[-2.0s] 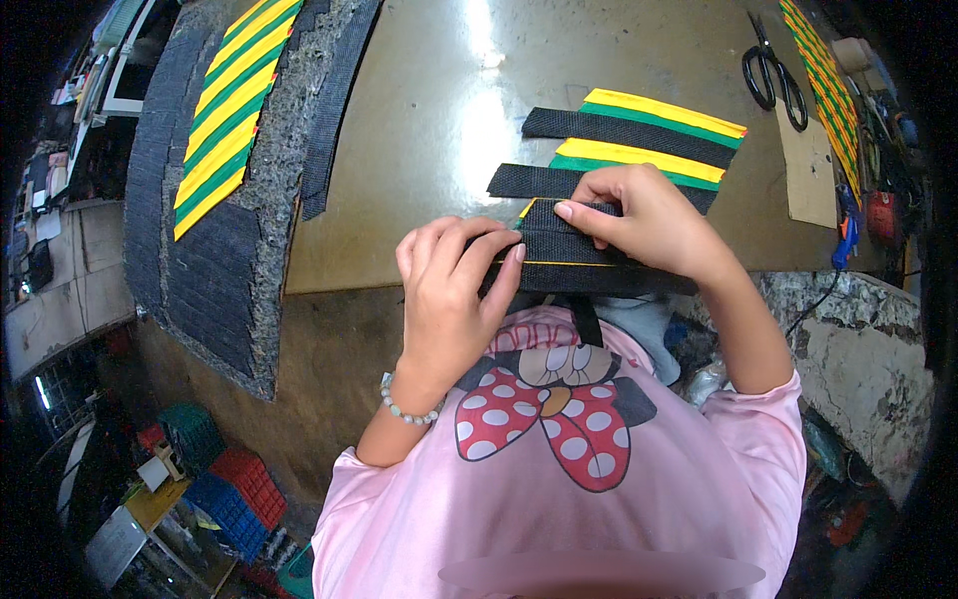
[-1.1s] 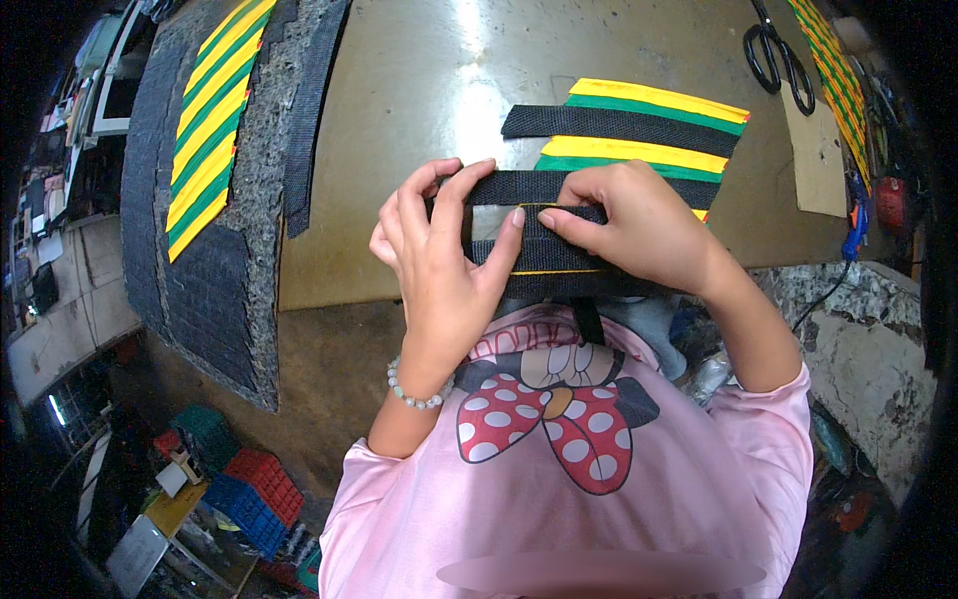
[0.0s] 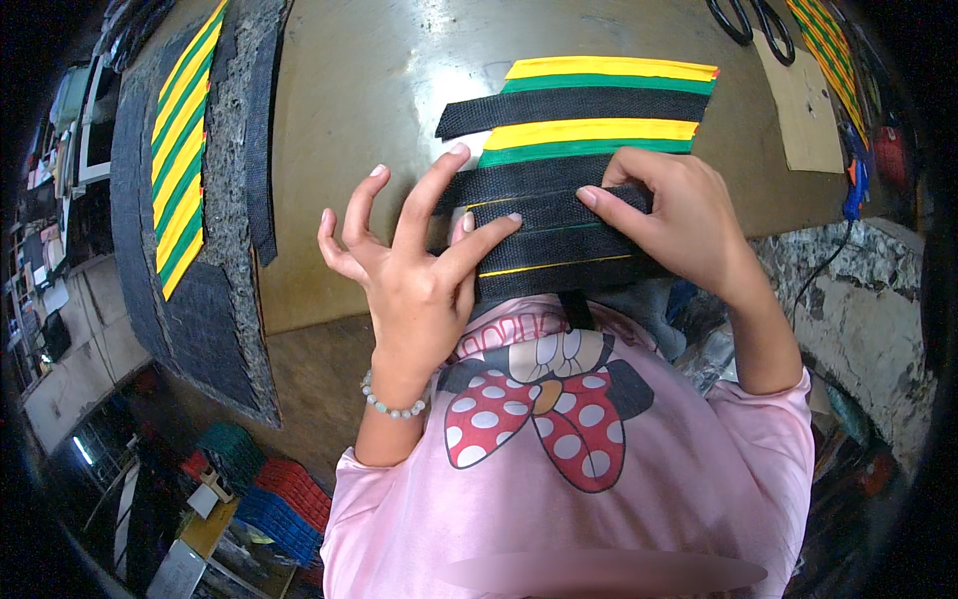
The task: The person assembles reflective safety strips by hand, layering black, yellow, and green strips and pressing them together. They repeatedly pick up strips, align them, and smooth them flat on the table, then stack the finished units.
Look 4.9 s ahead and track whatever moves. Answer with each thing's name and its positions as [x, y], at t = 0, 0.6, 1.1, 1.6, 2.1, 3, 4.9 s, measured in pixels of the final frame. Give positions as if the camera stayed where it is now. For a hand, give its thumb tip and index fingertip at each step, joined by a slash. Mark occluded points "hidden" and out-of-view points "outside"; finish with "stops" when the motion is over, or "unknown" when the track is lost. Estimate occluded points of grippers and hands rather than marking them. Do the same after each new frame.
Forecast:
black webbing strip: [566, 210] [567, 210] [572, 210] [580, 211] [586, 207] [613, 203] [579, 238]
black webbing strip: [259, 142] [259, 142] [259, 142] [259, 142] [259, 142] [259, 142] [650, 268]
left hand: [469, 228]/[507, 224] [467, 237]/[502, 224] [576, 270]/[545, 188] [573, 285]/[548, 200] [571, 269]/[553, 193] [594, 273]/[581, 194] [608, 285]/[604, 247]
right hand: [592, 198]/[627, 194] [591, 200]/[618, 196] [590, 202]/[616, 197] [612, 205]/[639, 205] [605, 203]/[634, 199] [660, 192]/[683, 191] [666, 274]/[671, 165]

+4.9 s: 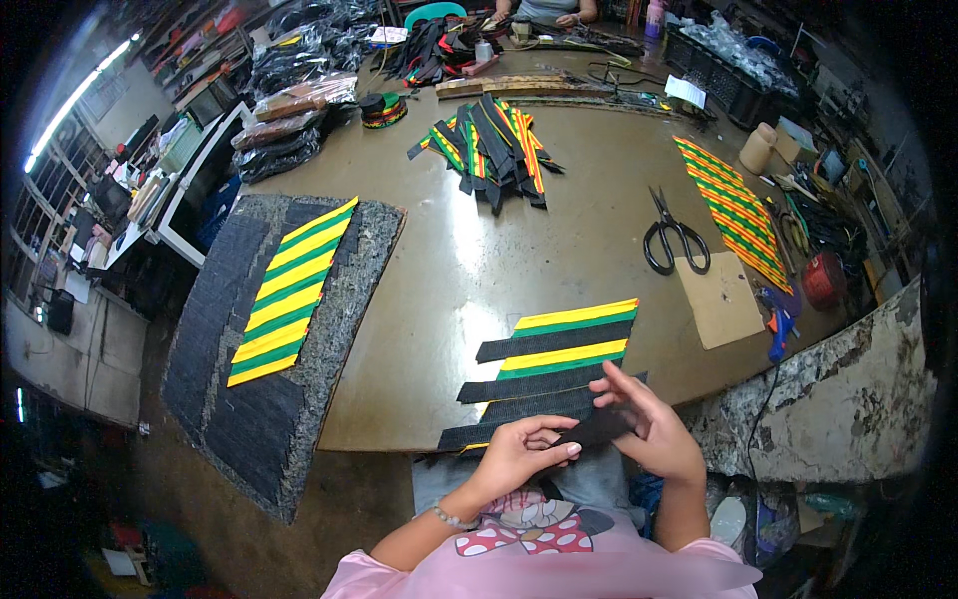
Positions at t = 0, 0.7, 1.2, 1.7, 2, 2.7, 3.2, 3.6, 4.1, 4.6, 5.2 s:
black webbing strip: [596, 428] [608, 410] [583, 428] [624, 397] [623, 390] [606, 399] [554, 393] [549, 388] stops
black webbing strip: [596, 428] [613, 405] [578, 433] [413, 332] [369, 347] stops
left hand: [573, 449]/[572, 429] [567, 434]/[560, 445] [554, 439]/[557, 445] [381, 371]/[370, 351] [454, 400]/[446, 382] [501, 440]/[502, 414] stops
right hand: [605, 429]/[606, 365] [682, 361]/[674, 361] [763, 333]/[751, 326] [623, 385]/[625, 383] [621, 379]/[621, 376] [613, 411]/[612, 365] [521, 392]/[537, 397] [513, 391]/[532, 392] [508, 390]/[528, 394] [511, 393]/[530, 390] [511, 388]/[531, 387]

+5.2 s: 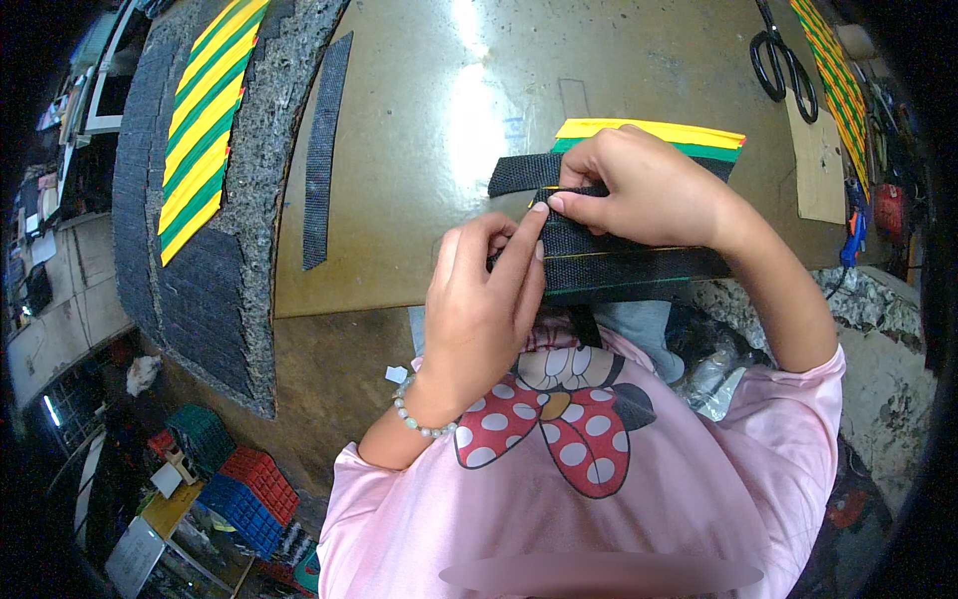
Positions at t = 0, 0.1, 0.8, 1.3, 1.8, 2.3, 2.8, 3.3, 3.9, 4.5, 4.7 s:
black webbing strip: [620, 210] [620, 210] [634, 204] [625, 205] [623, 207] [635, 202] [639, 205] [641, 203] [664, 205] [656, 204] [652, 205]
left hand: [533, 259]/[535, 213] [535, 261]/[538, 211] [534, 253]/[550, 192] [525, 267]/[529, 223] [507, 274]/[530, 220] [593, 253]/[620, 180] [614, 280]/[621, 206] [606, 281]/[616, 207] [653, 279]/[662, 198] [654, 280]/[663, 204] [655, 276]/[667, 204]
right hand: [558, 200]/[588, 201] [557, 199]/[584, 194] [657, 193]/[682, 196] [651, 195]/[674, 194] [654, 199]/[669, 191] [645, 202]/[666, 195] [689, 198]/[711, 203] [689, 198]/[704, 199] [711, 196]/[729, 204] [733, 202]/[736, 173] [727, 210]/[738, 172]

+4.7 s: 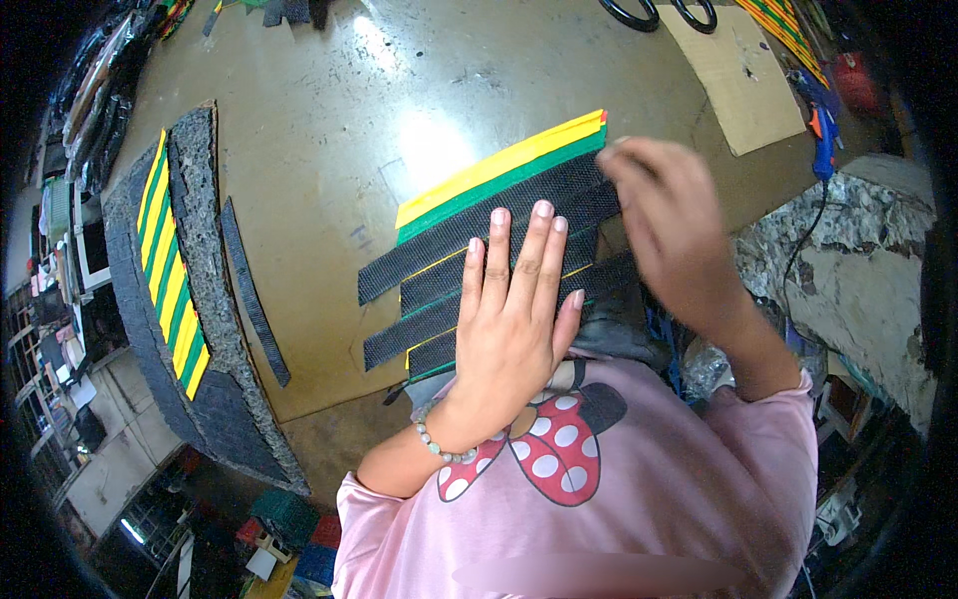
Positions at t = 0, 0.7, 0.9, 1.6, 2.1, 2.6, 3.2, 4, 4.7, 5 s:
yellow and green striped fabric panel: [503, 252] [503, 252] [503, 252] [503, 252] [503, 252] [503, 252] [524, 285] stops
black webbing strip: [524, 240] [526, 239] [525, 238] [504, 248] [504, 248] [504, 248] [531, 287] [547, 287] stops
black webbing strip: [247, 295] [247, 295] [247, 295] [247, 295] [266, 284] [678, 306] [508, 236] [493, 241] stops
left hand: [572, 297]/[554, 222] [570, 299]/[553, 223] [571, 300]/[559, 226] [329, 282]/[306, 240] [267, 297]/[255, 301] [490, 298]/[468, 249] [485, 345]/[469, 308] [445, 332]/[426, 275] [435, 335]/[421, 279] [432, 343]/[419, 283]
right hand: [620, 201]/[617, 151] [629, 189]/[647, 186] [624, 190]/[641, 186] [620, 243]/[576, 195] [558, 251]/[549, 220] [739, 243]/[703, 224] [443, 255]/[473, 237] [447, 256]/[472, 235] [533, 206]/[573, 188] [528, 204]/[567, 185]

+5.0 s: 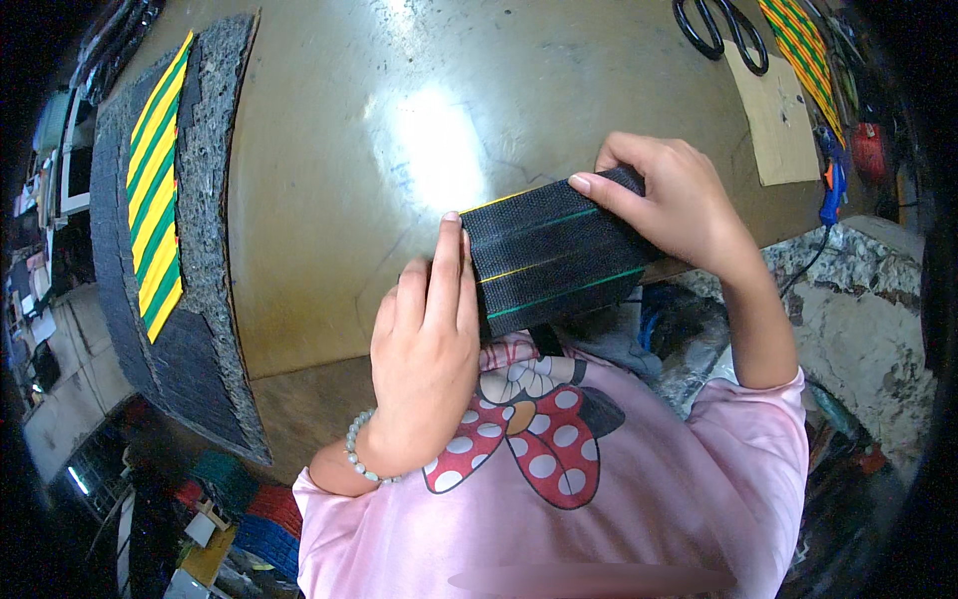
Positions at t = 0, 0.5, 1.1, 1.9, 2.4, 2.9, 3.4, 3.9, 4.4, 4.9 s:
yellow and green striped fabric panel: [548, 258] [548, 258] [548, 258] [548, 258] [548, 258] [548, 258] [557, 255] [544, 283] [473, 153] [475, 149]
black webbing strip: [545, 208] [545, 209] [556, 206] [590, 193] [587, 196] [594, 195] [618, 185] [632, 244] [298, 122] [288, 109]
left hand: [450, 308]/[449, 240] [453, 309]/[448, 239] [530, 284]/[534, 210] [549, 274]/[566, 195] [544, 283]/[594, 191] [542, 250]/[586, 177] [607, 195]/[595, 157] [625, 299]/[639, 242] [289, 74]/[232, 44] [496, 155]/[461, 63]
right hand: [581, 182]/[615, 174] [579, 189]/[611, 180] [582, 192]/[612, 181] [641, 176]/[669, 175] [640, 174]/[660, 168] [584, 242]/[590, 171] [714, 174]/[683, 119] [564, 306]/[570, 259] outside [526, 154]/[560, 85]

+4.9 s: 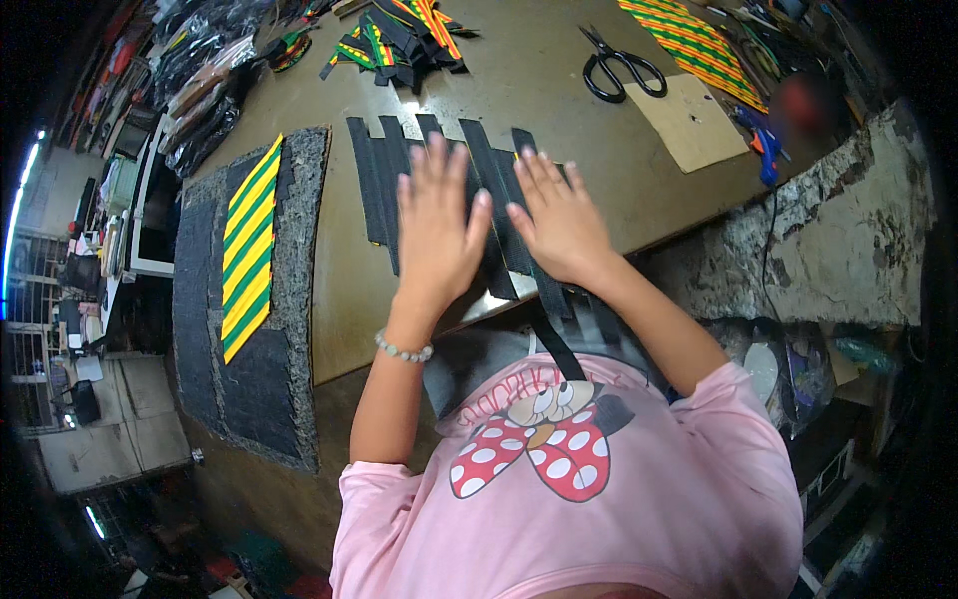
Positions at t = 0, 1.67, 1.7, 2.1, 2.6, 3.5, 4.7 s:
yellow and green striped fabric panel: [476, 207] [490, 235] [492, 233] [497, 235] [485, 243] [490, 245] [452, 247]
left hand: [483, 200]/[455, 151] [483, 304]/[466, 247] [486, 293]/[468, 234] [507, 255]/[489, 209] [588, 189]/[561, 129] [590, 162]/[581, 158] [575, 150]/[570, 128]
right hand: [510, 206]/[524, 158] [582, 270]/[579, 196] [580, 259]/[581, 187] [586, 202]/[590, 161] [599, 169]/[611, 162] [599, 155]/[607, 167] [556, 378]/[528, 362]

